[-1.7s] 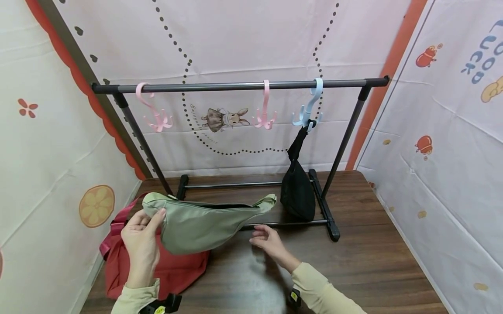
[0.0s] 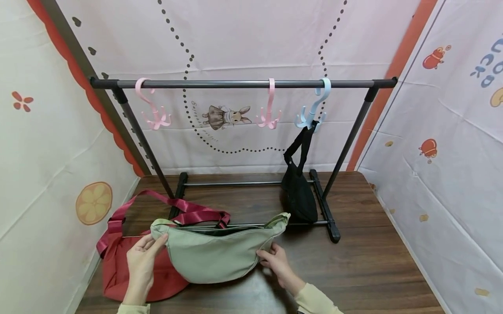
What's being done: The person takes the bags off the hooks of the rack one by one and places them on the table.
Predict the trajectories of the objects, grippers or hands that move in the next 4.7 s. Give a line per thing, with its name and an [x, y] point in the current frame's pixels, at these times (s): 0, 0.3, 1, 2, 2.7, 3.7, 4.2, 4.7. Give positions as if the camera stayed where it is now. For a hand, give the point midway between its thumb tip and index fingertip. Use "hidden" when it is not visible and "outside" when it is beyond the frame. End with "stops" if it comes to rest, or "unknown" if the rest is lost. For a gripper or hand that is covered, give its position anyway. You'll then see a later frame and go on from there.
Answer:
light green shoulder bag: [215, 256] [223, 261] [234, 262] [231, 260] [241, 260] stops
left hand: [158, 235] [169, 238] [184, 235] [181, 239] [178, 225] [247, 190] [288, 154] [317, 107]
right hand: [257, 249] [263, 257] [271, 260] [269, 251] [280, 247] [304, 238] stops

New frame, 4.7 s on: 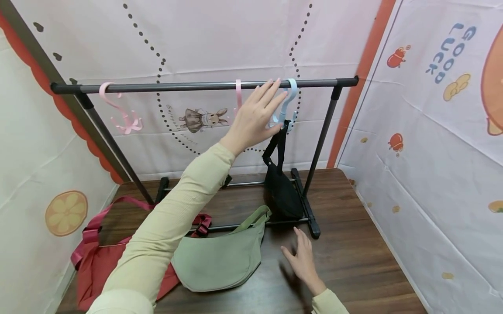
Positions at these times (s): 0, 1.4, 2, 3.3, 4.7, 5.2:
black shoulder bag: [282, 193] [282, 193] [283, 193] [290, 196] [317, 238] [300, 236]
left hand: [282, 106] [291, 86] [291, 86] [289, 87] [250, 206] [248, 204]
right hand: [285, 238] [290, 147] [280, 135] [308, 99] [340, 122] [331, 116]

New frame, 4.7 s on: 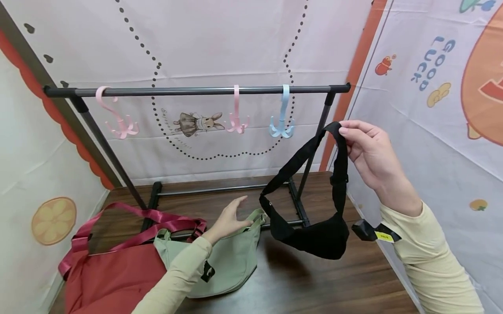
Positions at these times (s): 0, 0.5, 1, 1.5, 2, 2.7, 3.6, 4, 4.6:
black shoulder bag: [313, 238] [294, 237] [302, 239] [292, 233] [277, 243] [264, 226] [259, 217] [259, 215] [279, 225]
left hand: [246, 208] [245, 207] [250, 217] [233, 204] [224, 203] [215, 190] [202, 183] [203, 186] [224, 198]
right hand: [337, 127] [329, 121] [327, 125] [328, 128] [314, 154] [305, 178] [308, 206] [294, 217] [311, 222]

